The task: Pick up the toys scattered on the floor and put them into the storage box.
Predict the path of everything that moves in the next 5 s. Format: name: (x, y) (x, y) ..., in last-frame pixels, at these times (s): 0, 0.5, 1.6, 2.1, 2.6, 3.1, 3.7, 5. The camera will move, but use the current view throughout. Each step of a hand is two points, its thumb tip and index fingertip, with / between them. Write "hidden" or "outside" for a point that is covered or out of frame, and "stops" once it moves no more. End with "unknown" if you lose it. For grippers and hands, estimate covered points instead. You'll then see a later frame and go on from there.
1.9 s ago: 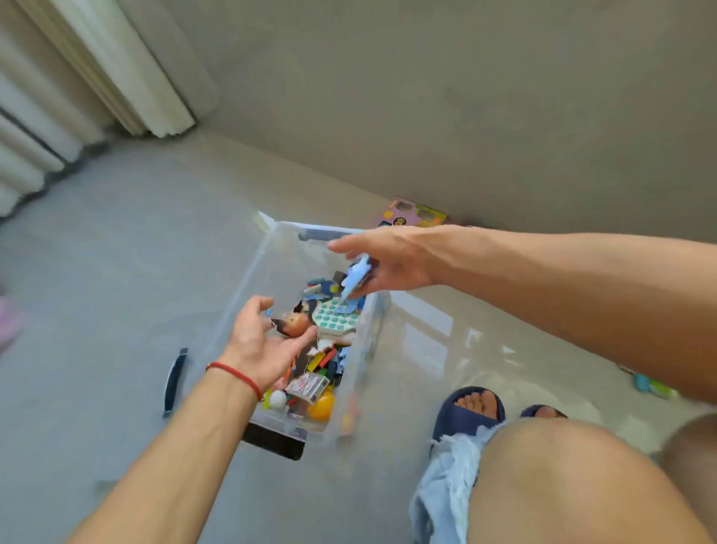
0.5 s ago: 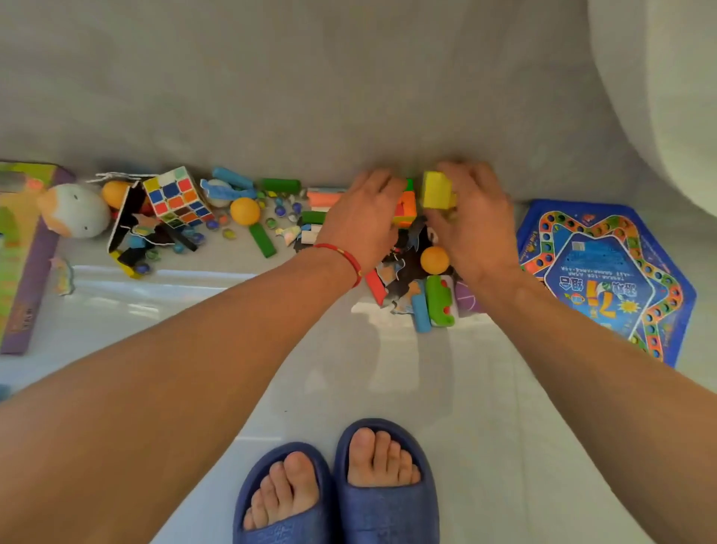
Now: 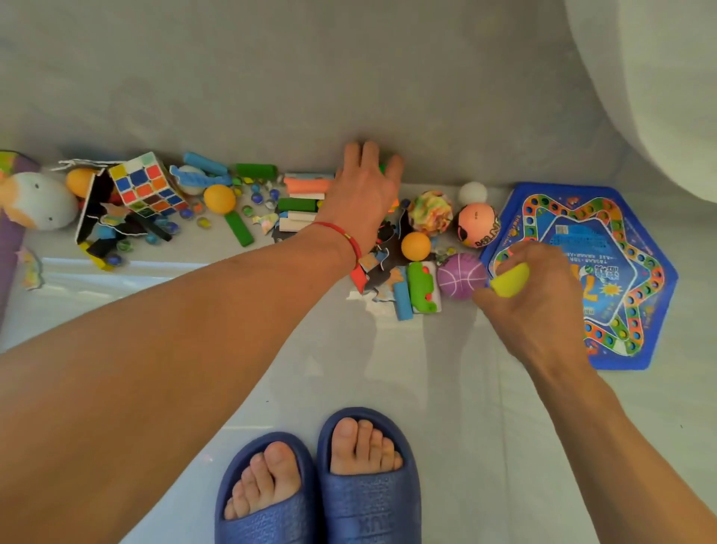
bright stickerless puzzle cube: (390, 191) (262, 301) outside stops
chunky yellow toy piece: (510, 280) (476, 276) outside stops
purple mini basketball: (462, 276) (438, 301) outside stops
multicolored patterned ball: (430, 212) (430, 212) (430, 212) (430, 212) (426, 205) (350, 275) (311, 361) outside
orange ping-pong ball: (416, 246) (416, 246) (416, 246) (416, 246) (415, 243) (374, 279) hidden hidden
pink ball with black print: (477, 224) (477, 224) (477, 224) (477, 224) (477, 224) (477, 224) (464, 236) hidden
left hand: (354, 204)/(382, 161) (226, 351)/(193, 293) unknown
right hand: (480, 288)/(500, 265) (428, 328)/(452, 288) unknown

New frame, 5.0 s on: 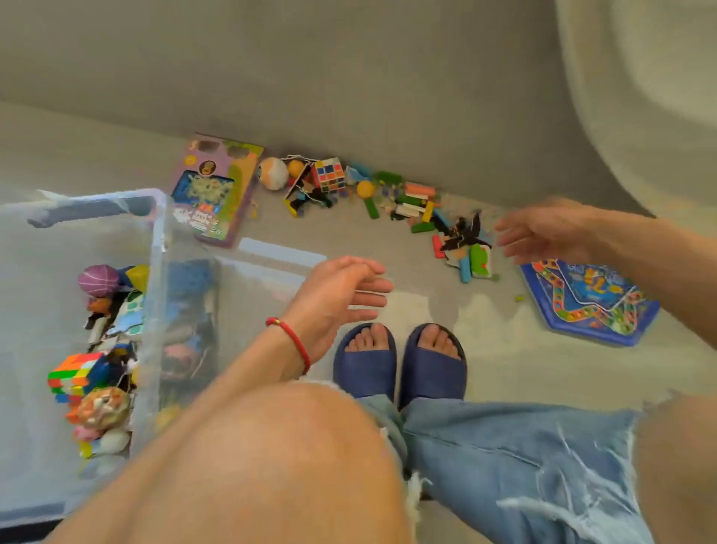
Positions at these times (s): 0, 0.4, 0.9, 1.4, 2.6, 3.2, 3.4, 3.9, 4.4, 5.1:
green and white toy block: (481, 260) (481, 260) (481, 260) (481, 259) (410, 285) (410, 285) (417, 290) (296, 285) outside hidden
light blue wooden block: (465, 269) (465, 269) (465, 269) (467, 267) (403, 300) (403, 300) (409, 305) (294, 314) (10, 388) hidden
black and blue animal cutout: (466, 236) (466, 236) (466, 236) (466, 236) (466, 238) (490, 248) (498, 251) (340, 198) (56, 344) hidden
pair of green glass marbles: hidden (524, 308) (505, 285) (419, 292) hidden hidden hidden hidden hidden hidden
left hand: (367, 271)/(380, 272) (447, 276)/(454, 280) (440, 285)/(447, 288) (426, 277)/(438, 288) (407, 265)/(426, 271) (408, 265)/(426, 271) (416, 266)/(434, 275) (283, 255)/(312, 259) outside (395, 249)/(405, 248)
right hand: (502, 228)/(500, 235) (520, 310)/(526, 302) (499, 283)/(504, 280) (463, 265)/(487, 246) (446, 244)/(475, 224) (488, 234)/(494, 235) (518, 228)/(506, 238) (336, 138)/(332, 182) (1, 195)/(59, 232) (475, 259)/(480, 262)

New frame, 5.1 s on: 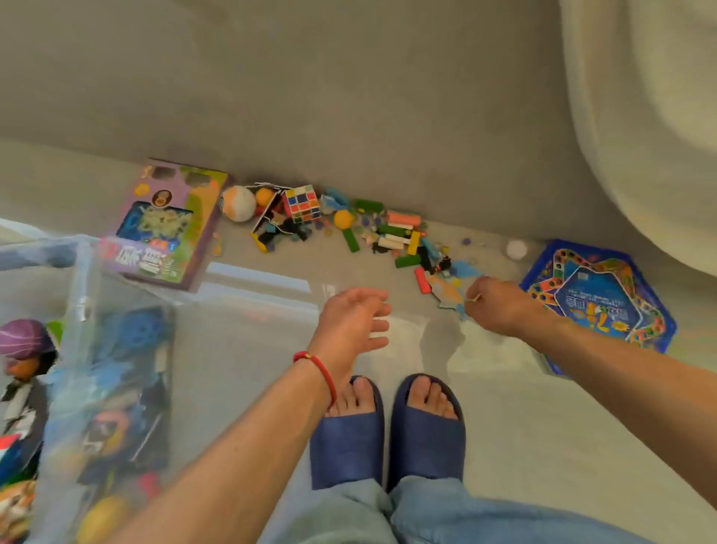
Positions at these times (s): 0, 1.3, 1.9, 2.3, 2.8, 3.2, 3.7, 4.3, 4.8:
orange fish cutout: (447, 292) (392, 336) (374, 326) (371, 328) (370, 333) (372, 330) (372, 331) (373, 335) (374, 350)
blue dolphin cutout: hidden (449, 302) (382, 309) (379, 309) (378, 314) (379, 310) (380, 312) (382, 315) (381, 331)
red wooden block: (422, 279) (422, 279) (422, 277) (436, 278) (456, 279) (473, 280) hidden hidden hidden
green wooden block: (408, 260) (408, 260) (408, 260) (404, 260) (400, 293) (468, 274) (463, 262) (472, 271) (414, 282)
left hand: (377, 300)/(389, 297) (400, 314)/(412, 312) (381, 293)/(386, 290) (378, 294)/(384, 290) (377, 299)/(383, 294) (379, 295)/(386, 290) (380, 296)/(387, 291) (382, 299)/(389, 295) (380, 313)/(389, 309)
right hand: (468, 301)/(473, 302) (454, 312)/(472, 314) (422, 284)/(428, 267) (425, 286)/(409, 259) (421, 311)/(408, 291) (468, 262)/(464, 262) (439, 255)/(448, 254) (449, 262)/(459, 264) (450, 291)/(454, 292)

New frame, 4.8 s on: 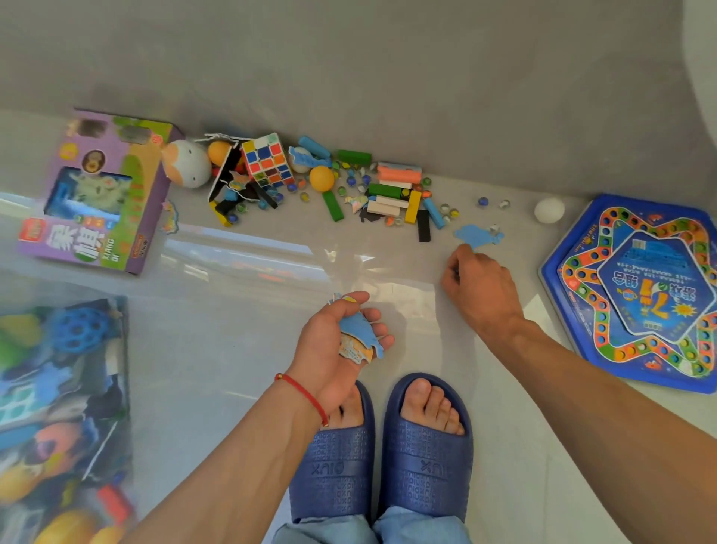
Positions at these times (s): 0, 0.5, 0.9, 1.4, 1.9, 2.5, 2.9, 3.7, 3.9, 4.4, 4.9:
orange fish cutout: (355, 349) outside outside hidden hidden hidden hidden hidden hidden hidden hidden
blue dolphin cutout: (360, 330) outside outside hidden hidden hidden hidden hidden hidden hidden hidden
green wooden block: (392, 279) outside outside hidden hidden hidden hidden hidden hidden hidden hidden
blue whale cutout: (477, 236) (477, 236) (477, 236) (477, 236) (477, 236) (471, 247) (452, 264) (371, 258) (369, 261) (331, 255) (344, 236)
light blue wooden block: (434, 212) (434, 212) (434, 212) (434, 212) (434, 212) (434, 212) (434, 212) (425, 212) (424, 226) hidden hidden
left hand: (359, 305)/(372, 298) outside outside outside (364, 265)/(378, 258) (412, 266)/(423, 263) (444, 278)/(427, 267) (381, 263)/(400, 259) (381, 263)/(397, 262) (348, 254)/(349, 253) (357, 227)/(350, 216)
right hand: (455, 266)/(461, 267) outside outside (121, 307)/(166, 307) (512, 259)/(514, 242) (477, 259)/(483, 243) (454, 274)/(460, 270) (422, 225)/(441, 212) (421, 239)/(439, 232) (427, 250)/(412, 243) (379, 237)/(385, 235)

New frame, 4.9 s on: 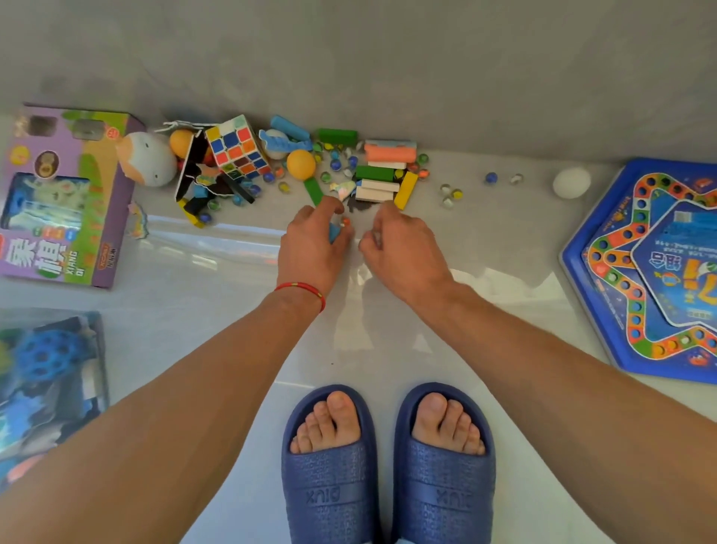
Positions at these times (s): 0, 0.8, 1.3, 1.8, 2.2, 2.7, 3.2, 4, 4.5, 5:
blue whale cutout: (334, 231) (354, 300) outside hidden hidden hidden hidden hidden hidden hidden
black wooden block: hidden (345, 317) outside hidden hidden hidden hidden hidden hidden hidden
light blue wooden block: hidden (350, 307) outside hidden hidden hidden hidden hidden hidden hidden
white ping-pong ball: (571, 182) (571, 182) (571, 182) (570, 182) (569, 182) (568, 183) (436, 255) hidden hidden hidden
yellow wooden block: (406, 190) (406, 190) (406, 190) (406, 190) (406, 190) (406, 190) (406, 190) (406, 190) (406, 190) (421, 211)
small bunch of glass marbles: hidden (504, 179) (504, 179) (504, 179) (504, 179) (504, 179) (504, 179) (499, 212) hidden hidden
left hand: (347, 220)/(339, 208) (359, 278)/(360, 291) outside outside outside (414, 242)/(416, 222) (438, 231)/(455, 226) (432, 202)/(443, 176) (364, 210)/(373, 211) (363, 200)/(364, 186)
right hand: (373, 230)/(379, 227) (462, 229)/(463, 252) (217, 452)/(213, 435) outside (523, 209)/(521, 219) (560, 205)/(572, 169) (468, 226)/(458, 201) (495, 218)/(489, 206) (430, 164)/(427, 195) (424, 205)/(446, 206)

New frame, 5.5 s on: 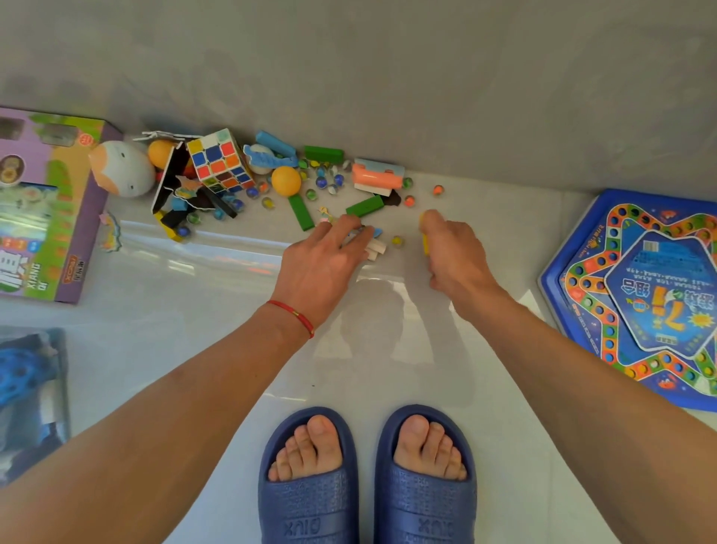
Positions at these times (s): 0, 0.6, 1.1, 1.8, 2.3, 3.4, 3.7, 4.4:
white ping-pong ball: hidden hidden hidden (309, 359) outside hidden hidden hidden
yellow wooden block: (426, 238) (424, 302) (429, 307) (436, 337) hidden hidden hidden hidden
pair of pale wooden blocks: (374, 248) (382, 251) (388, 263) (328, 297) outside hidden hidden hidden
green wooden block: (300, 212) (300, 212) (300, 212) (300, 212) (300, 212) (300, 212) (300, 212) (297, 252)
dark and blue flat cutouts: (373, 232) (363, 234) (354, 236) (353, 257) (353, 257) (353, 257) (348, 260) (381, 293)
left hand: (359, 248)/(363, 228) (358, 243)/(366, 232) (361, 260)/(372, 244) (311, 306)/(336, 299) outside (290, 307)/(294, 280) (309, 261)/(309, 227) (297, 260)/(289, 242)
right hand: (425, 220)/(427, 249) (403, 292)/(416, 279) (421, 296)/(414, 308) (409, 324)/(395, 326) unknown

